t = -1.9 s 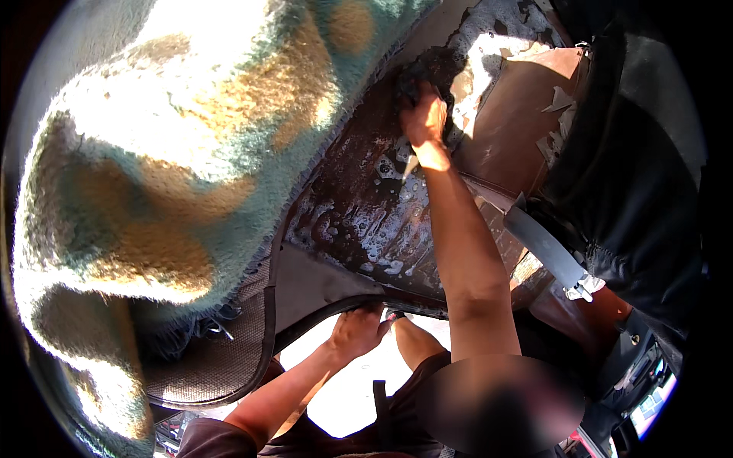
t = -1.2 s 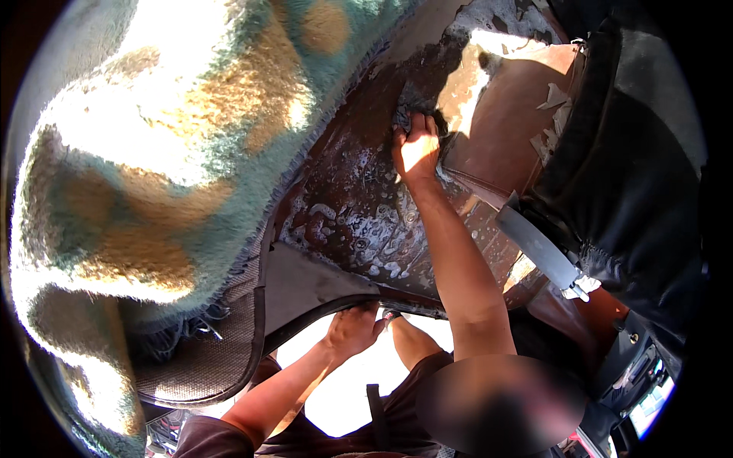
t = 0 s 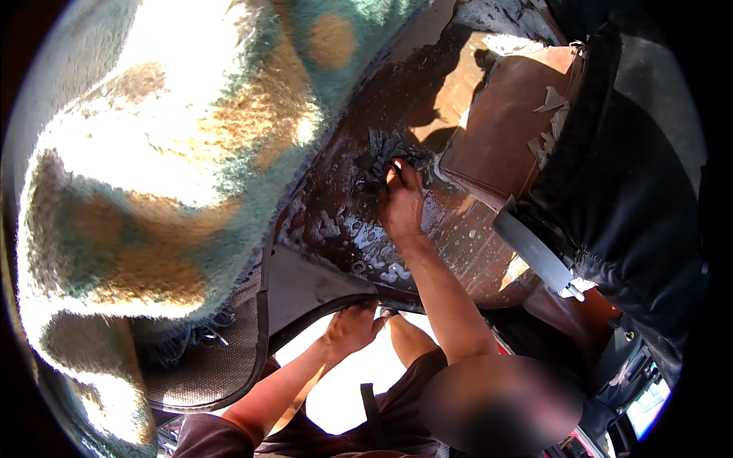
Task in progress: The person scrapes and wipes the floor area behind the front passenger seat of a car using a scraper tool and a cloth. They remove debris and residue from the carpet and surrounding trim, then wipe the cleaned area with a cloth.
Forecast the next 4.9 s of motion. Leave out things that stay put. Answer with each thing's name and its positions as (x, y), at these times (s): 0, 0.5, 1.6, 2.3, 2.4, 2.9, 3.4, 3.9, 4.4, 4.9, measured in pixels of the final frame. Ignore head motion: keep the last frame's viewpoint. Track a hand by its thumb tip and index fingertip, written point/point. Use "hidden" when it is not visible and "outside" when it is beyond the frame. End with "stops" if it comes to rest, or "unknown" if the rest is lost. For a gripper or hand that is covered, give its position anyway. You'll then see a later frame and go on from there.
dark gray cleaning rag: (384, 158) (437, 97) (394, 161) (365, 248) (375, 210) (399, 199) (436, 112) (366, 218) (405, 163) (332, 145)
right hand: (393, 181)/(392, 161) (424, 107)/(435, 103) (395, 174)/(399, 164) (372, 258)/(368, 245) (380, 224)/(379, 212) (402, 228)/(405, 213) (424, 132)/(442, 123) (380, 238)/(373, 221) (403, 176)/(415, 160) (345, 164)/(345, 147)

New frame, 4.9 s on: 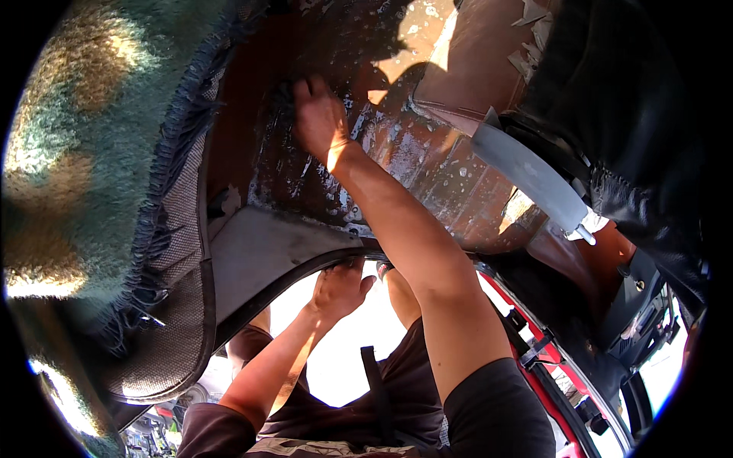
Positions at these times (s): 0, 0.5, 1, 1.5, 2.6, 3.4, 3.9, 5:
dark gray cleaning rag: (289, 97) (476, 205) (357, 106) (432, 213) (341, 209) (442, 229) (347, 159) (297, 136)
left hand: (372, 277)/(364, 251) (374, 280)/(363, 261) (371, 279)/(362, 259) (374, 278)/(364, 258) (374, 277)/(364, 258) (378, 279)/(369, 252) (381, 276)/(368, 251) (382, 283)/(372, 264)
right hand: (306, 114)/(303, 96) (477, 206)/(487, 208) (355, 119)/(369, 108) (423, 214)/(434, 212) (355, 216)/(364, 210) (436, 243)/(440, 234) (338, 174)/(342, 167) (291, 140)/(293, 131)

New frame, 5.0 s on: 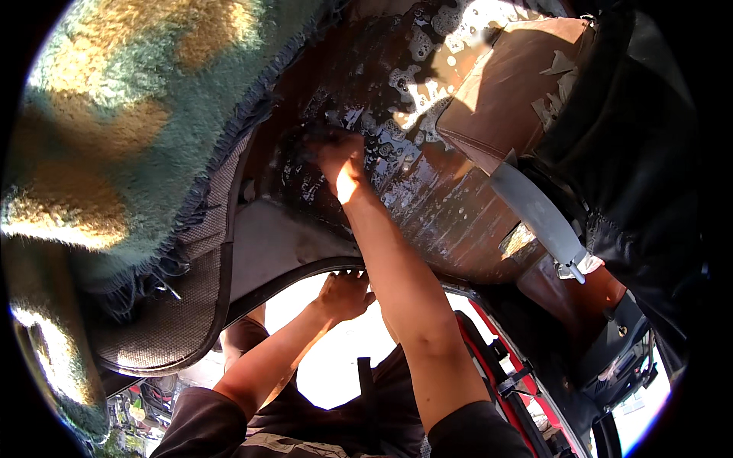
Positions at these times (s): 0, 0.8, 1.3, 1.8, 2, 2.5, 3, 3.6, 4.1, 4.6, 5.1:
dark gray cleaning rag: (317, 142) (298, 170) (431, 76) (451, 41) (432, 63) (427, 84) (386, 84) (302, 143) (358, 92) (436, 31) (385, 126)
right hand: (311, 145)/(314, 137) (292, 183)/(294, 175) (400, 86)/(411, 75) (437, 49)/(436, 48) (420, 69)/(424, 54) (418, 111)/(422, 90) (389, 102)/(388, 81) (308, 158)/(298, 143) (359, 106)/(360, 84) (427, 37)/(432, 33) (396, 141)/(394, 122)

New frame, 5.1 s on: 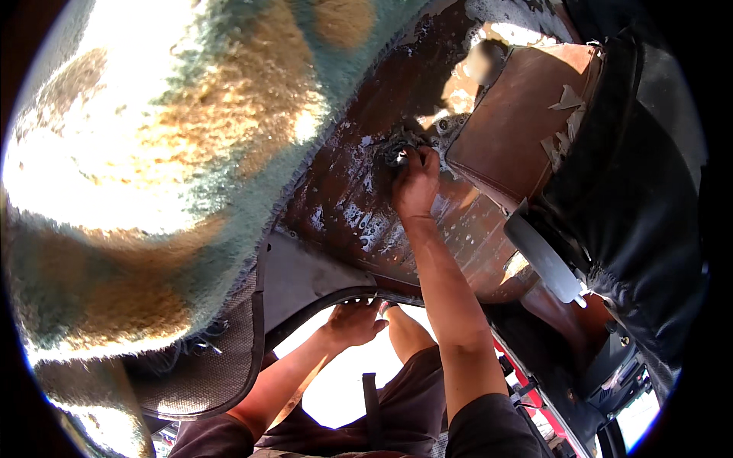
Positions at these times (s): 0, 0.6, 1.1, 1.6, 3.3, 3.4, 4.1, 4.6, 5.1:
dark gray cleaning rag: (397, 155) (393, 187) (455, 86) (434, 100) (553, 237) (569, 232) (611, 191) (612, 179) (595, 158)
left hand: (387, 322)/(377, 297) (387, 323)/(375, 302) (387, 322)/(376, 299) (387, 320)/(378, 294) (634, 117)/(638, 85) (626, 120)/(632, 89) (624, 130)/(628, 96) (658, 150)/(651, 148) (648, 160)/(643, 158)
right hand: (409, 169)/(407, 150) (405, 204)/(403, 185) (446, 100)/(453, 88) (440, 116)/(442, 104) (553, 240)/(552, 240) (570, 234)/(571, 233) (610, 194)/(609, 197) (615, 181)/(613, 180) (592, 152)/(593, 161)

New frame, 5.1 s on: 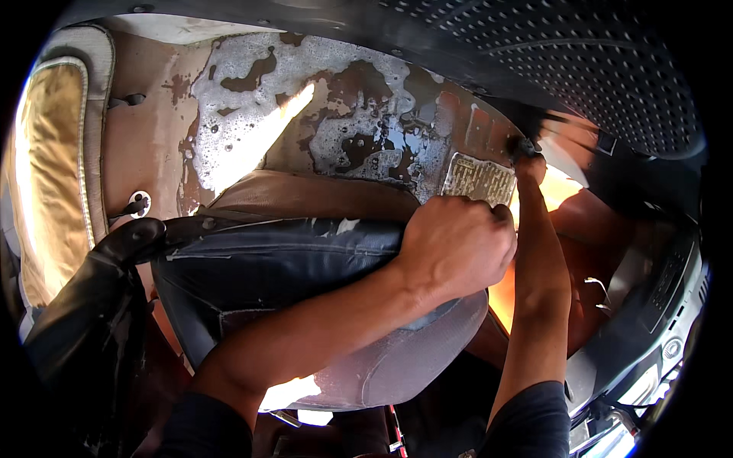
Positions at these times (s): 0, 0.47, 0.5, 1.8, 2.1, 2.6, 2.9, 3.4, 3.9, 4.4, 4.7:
dark gray cleaning rag: (523, 148) (350, 83) (345, 85) (461, 129) (383, 118) (358, 140) (409, 132) (333, 146) (398, 97) (311, 120) (391, 136)
left hand: (502, 227)/(479, 232) (508, 216)/(489, 225) (507, 215)/(488, 224) (514, 222)/(494, 224) (498, 211)/(478, 220) (507, 219)/(490, 223) (506, 219)/(487, 218) (534, 190)/(511, 208) (523, 172)/(503, 194) (525, 168)/(505, 191) (535, 172)/(517, 192)
right hand: (514, 143)/(522, 151) (344, 95)/(352, 88) (346, 97)/(353, 89) (469, 136)/(474, 135) (380, 136)/(391, 127) (358, 157)/(365, 144) (407, 148)/(413, 139) (343, 164)/(345, 156) (388, 108)/(397, 102) (310, 134)/(314, 116) (392, 149)/(395, 142)

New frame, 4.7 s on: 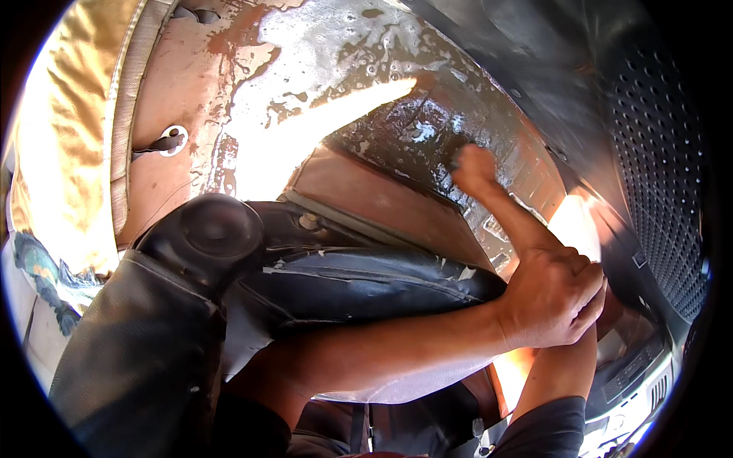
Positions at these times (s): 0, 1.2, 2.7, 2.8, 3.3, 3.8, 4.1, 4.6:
dark gray cleaning rag: (457, 156) hidden (500, 129) (514, 146) (450, 112) (516, 94) (354, 48) (524, 158)
left hand: (599, 277)/(584, 287) (600, 262)/(582, 278) (597, 253)/(572, 273) (598, 253)/(573, 274) (598, 255)/(574, 275) (598, 248)/(577, 266) (600, 236)/(576, 257) (609, 245)/(578, 266)
right hand: (454, 168)/(459, 162) (444, 91)/(460, 77) (491, 137)/(502, 130) (510, 149)/(521, 148) (446, 123)/(458, 116) (463, 80)/(467, 80) (358, 63)/(356, 48) (512, 170)/(518, 158)

